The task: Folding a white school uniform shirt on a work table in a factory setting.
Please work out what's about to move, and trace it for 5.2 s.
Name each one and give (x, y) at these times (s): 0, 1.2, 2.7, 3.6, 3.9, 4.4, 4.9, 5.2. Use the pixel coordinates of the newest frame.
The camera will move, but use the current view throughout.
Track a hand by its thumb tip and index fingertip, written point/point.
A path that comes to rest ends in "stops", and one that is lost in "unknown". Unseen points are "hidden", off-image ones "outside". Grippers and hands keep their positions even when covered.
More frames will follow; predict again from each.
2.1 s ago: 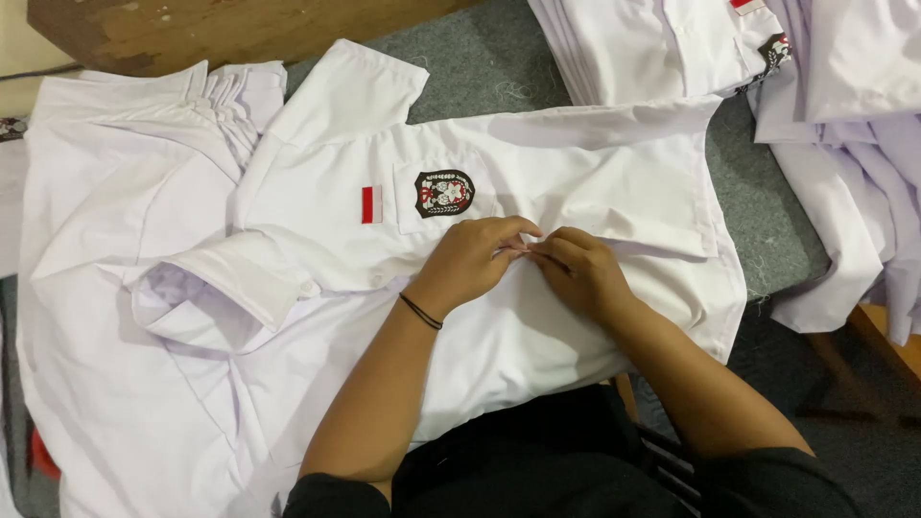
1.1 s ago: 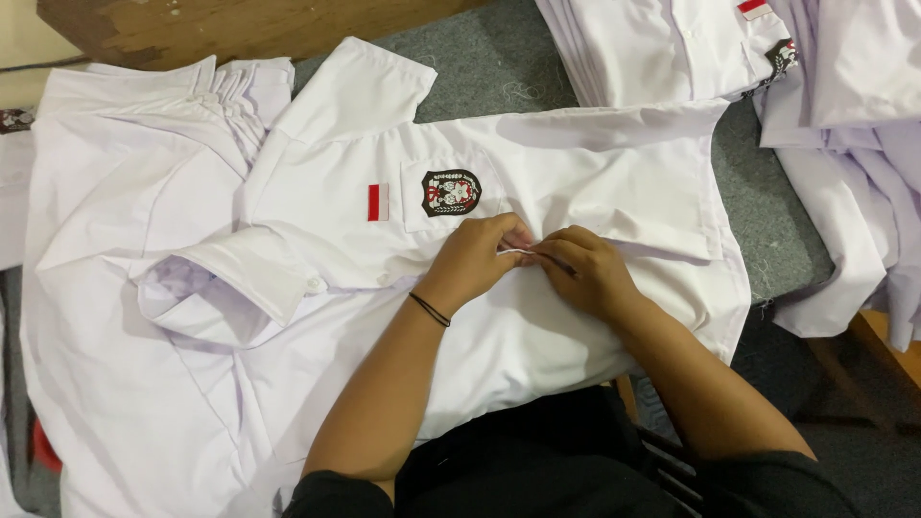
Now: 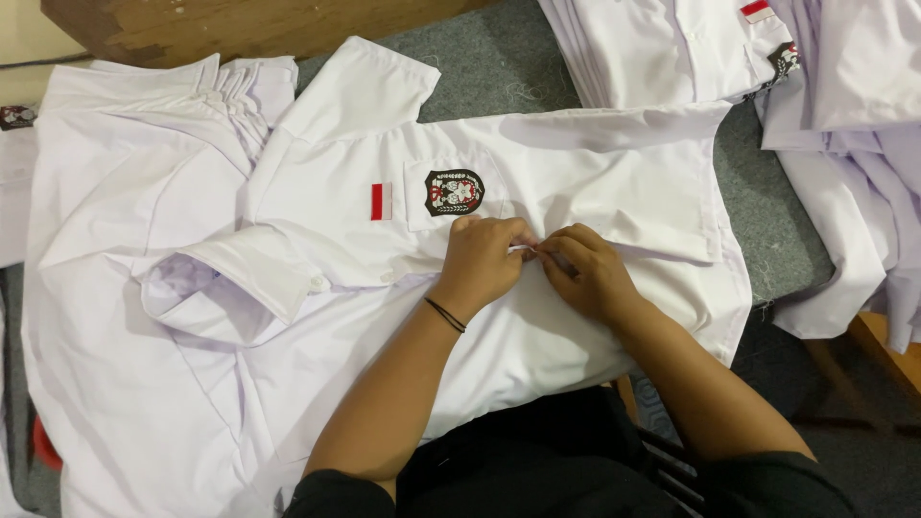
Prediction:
white school uniform shirt with badge: (452, 263) (452, 264) (454, 260) (471, 279) stops
left hand: (526, 254)/(531, 246) (527, 258)/(541, 251) (532, 273)/(536, 248) (297, 313)/(287, 286) (293, 315)/(284, 286) (269, 307)/(200, 303) (262, 297)/(256, 334) (261, 299)/(258, 331)
right hand: (544, 255)/(545, 251) (547, 256)/(549, 254) (664, 239)/(665, 221) (742, 230)/(721, 232) (735, 238)/(716, 234) (757, 217)/(770, 229) (743, 214)/(753, 229) (742, 214)/(756, 230)

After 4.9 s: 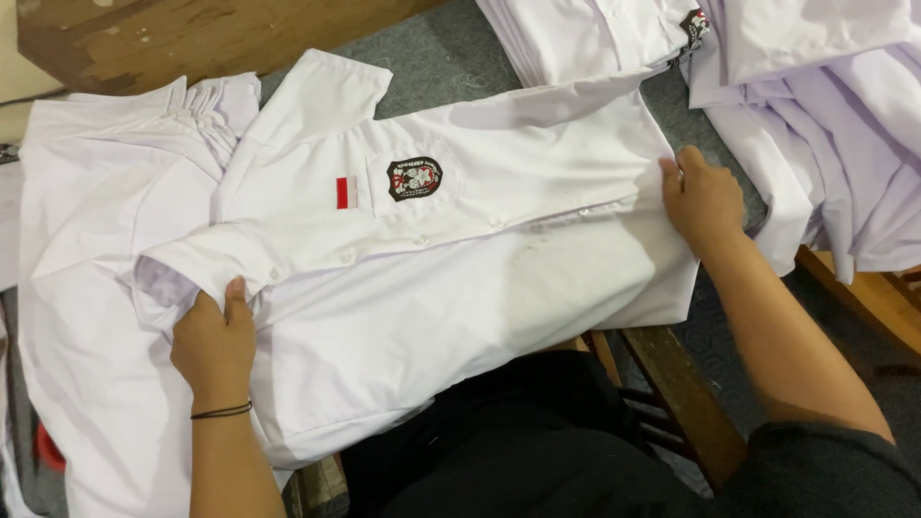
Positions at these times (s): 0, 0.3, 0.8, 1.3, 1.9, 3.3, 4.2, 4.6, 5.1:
left hand: (232, 283)/(231, 319) (232, 285)/(233, 317) (331, 271)/(258, 227) (565, 206)/(572, 191) (574, 198)/(567, 196) (575, 191)/(571, 194) (568, 203)/(573, 200) (568, 205)/(573, 192) (566, 204)/(571, 203)
right hand: (667, 163)/(681, 178) (666, 164)/(682, 178) (611, 201)/(615, 189) (585, 218)/(590, 203) (579, 214)/(585, 201) (578, 201)/(586, 199) (582, 202)/(589, 201) stops

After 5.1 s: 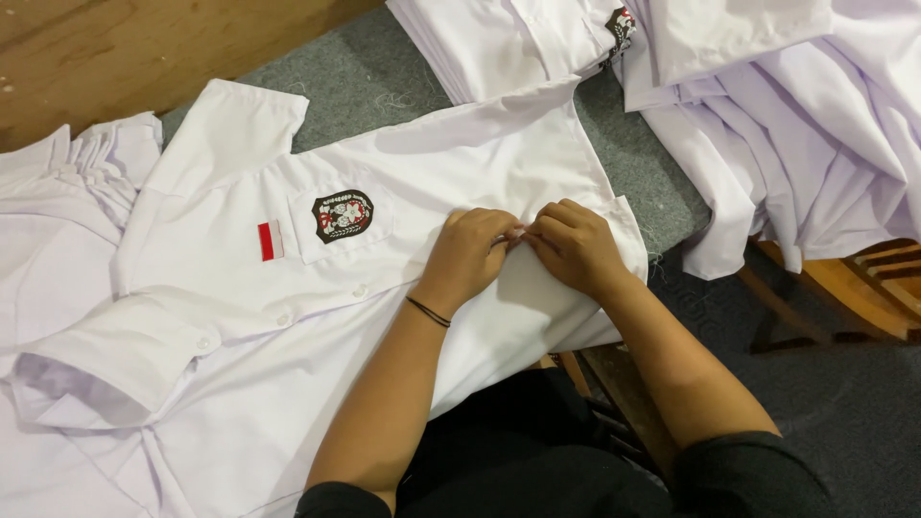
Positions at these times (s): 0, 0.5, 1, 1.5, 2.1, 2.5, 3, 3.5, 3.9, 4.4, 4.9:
white school uniform shirt with badge: (370, 294) (369, 296) (358, 309) (367, 320) (377, 330) (374, 325) (380, 331) (375, 319) (369, 327) (357, 312) (334, 327)
left hand: (511, 238)/(516, 239) (494, 243)/(513, 236) (353, 372)/(351, 333) (372, 385)/(377, 352) (597, 289)/(555, 250) (577, 291)/(560, 252) (575, 309)/(629, 292) (573, 305)/(594, 297) (593, 322)/(606, 284) (549, 434)/(577, 405) (89, 492)/(14, 478)
right hand: (530, 231)/(538, 238) (527, 235)/(529, 240) (533, 250)/(539, 248) (647, 235)/(654, 234) (597, 312)/(585, 309) (623, 289)/(610, 257) (663, 261)/(654, 244) (612, 285)/(613, 277) (639, 247)/(640, 248) (616, 275)/(608, 223) (490, 290)/(481, 269)

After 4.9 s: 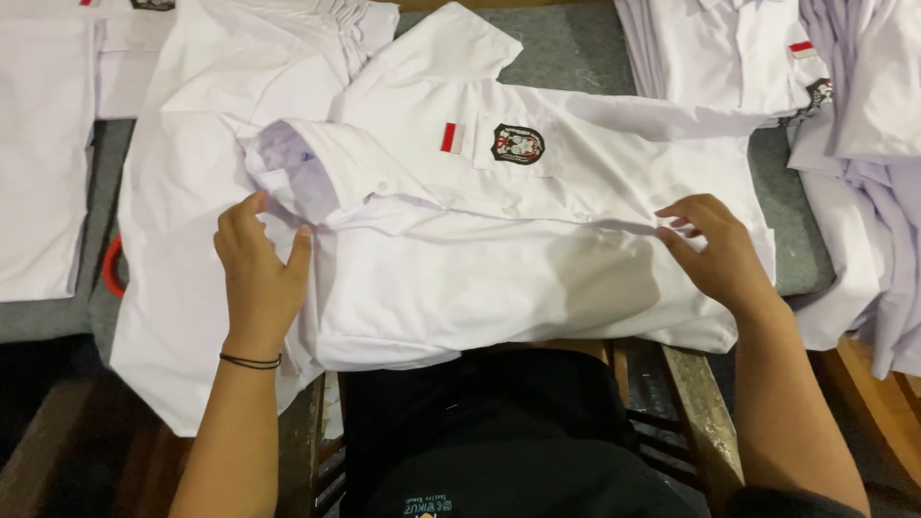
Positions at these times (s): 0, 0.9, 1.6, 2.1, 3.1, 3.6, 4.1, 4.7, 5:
white school uniform shirt with badge: (504, 216) (495, 247) outside (491, 297) (500, 276) (515, 274) (502, 283) (506, 306) (508, 300)
left hand: (303, 235)/(265, 196) (318, 239)/(331, 212) (257, 394)/(286, 416) (409, 102)/(402, 99) (434, 309)/(405, 293) (327, 267)/(342, 275) (329, 262)/(342, 276) (364, 343)/(347, 350) (402, 197)/(385, 171)
right hand: (661, 232)/(658, 215) (410, 140)/(400, 130) outside (639, 115)/(650, 120) (636, 258)/(653, 270) (715, 196)/(697, 201) (655, 276)/(652, 268) (684, 296)/(708, 316) (670, 157)/(682, 144)

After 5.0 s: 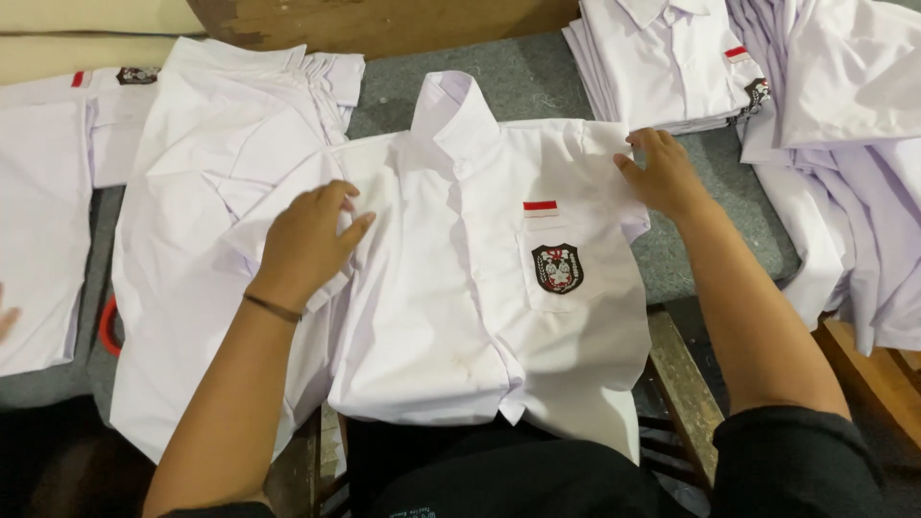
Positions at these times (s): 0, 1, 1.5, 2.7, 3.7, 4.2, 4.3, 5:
white school uniform shirt with badge: (482, 309) (490, 296) (490, 298) (490, 266) (486, 250) (486, 258) stops
left hand: (367, 223)/(350, 202) (330, 161)/(332, 145) (400, 137)/(400, 132) (424, 122)/(432, 99) (411, 124)/(406, 97) (413, 129)/(438, 120) (417, 131)/(440, 127) (439, 141)/(441, 144)
right hand: (619, 159)/(629, 145) (653, 108)/(656, 112) (553, 135)/(556, 131) (505, 122)/(492, 86) (518, 115)/(498, 103) (528, 117)/(509, 113) (530, 115)/(514, 113) (539, 113)/(528, 112)

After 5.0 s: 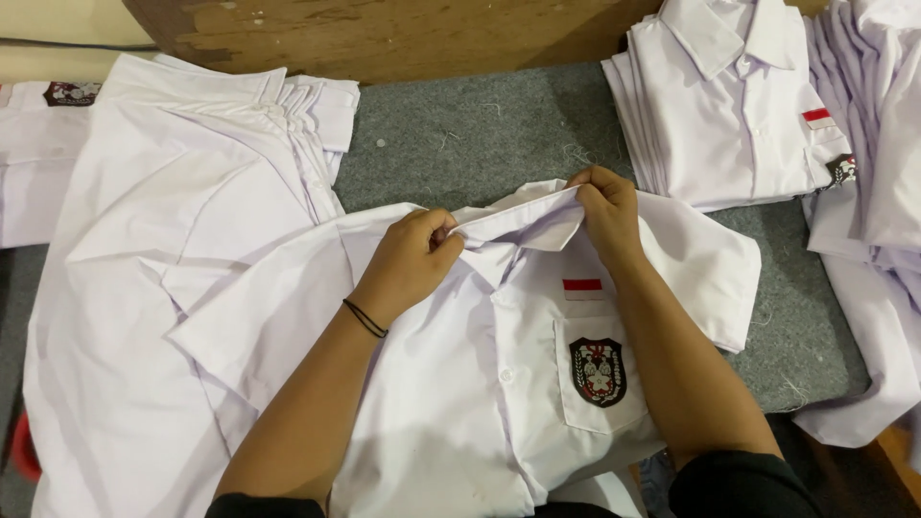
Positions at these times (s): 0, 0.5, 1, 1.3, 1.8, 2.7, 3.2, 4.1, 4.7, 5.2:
left hand: (454, 240)/(456, 238) (476, 242)/(472, 195) (473, 251)/(484, 213) (472, 244)/(494, 230) (477, 239)/(480, 258) (488, 262)/(479, 261) (485, 261)/(479, 259) (519, 248)/(515, 210) (460, 210)/(478, 216) (460, 230)/(472, 252)
right hand: (580, 196)/(566, 194) (503, 228)/(504, 209) (551, 191)/(543, 196) (555, 192)/(553, 204) (548, 192)/(549, 198) (558, 183)/(557, 188) (559, 187)/(558, 190) (527, 239)/(529, 202) (544, 205)/(534, 206) (546, 218)/(541, 224)

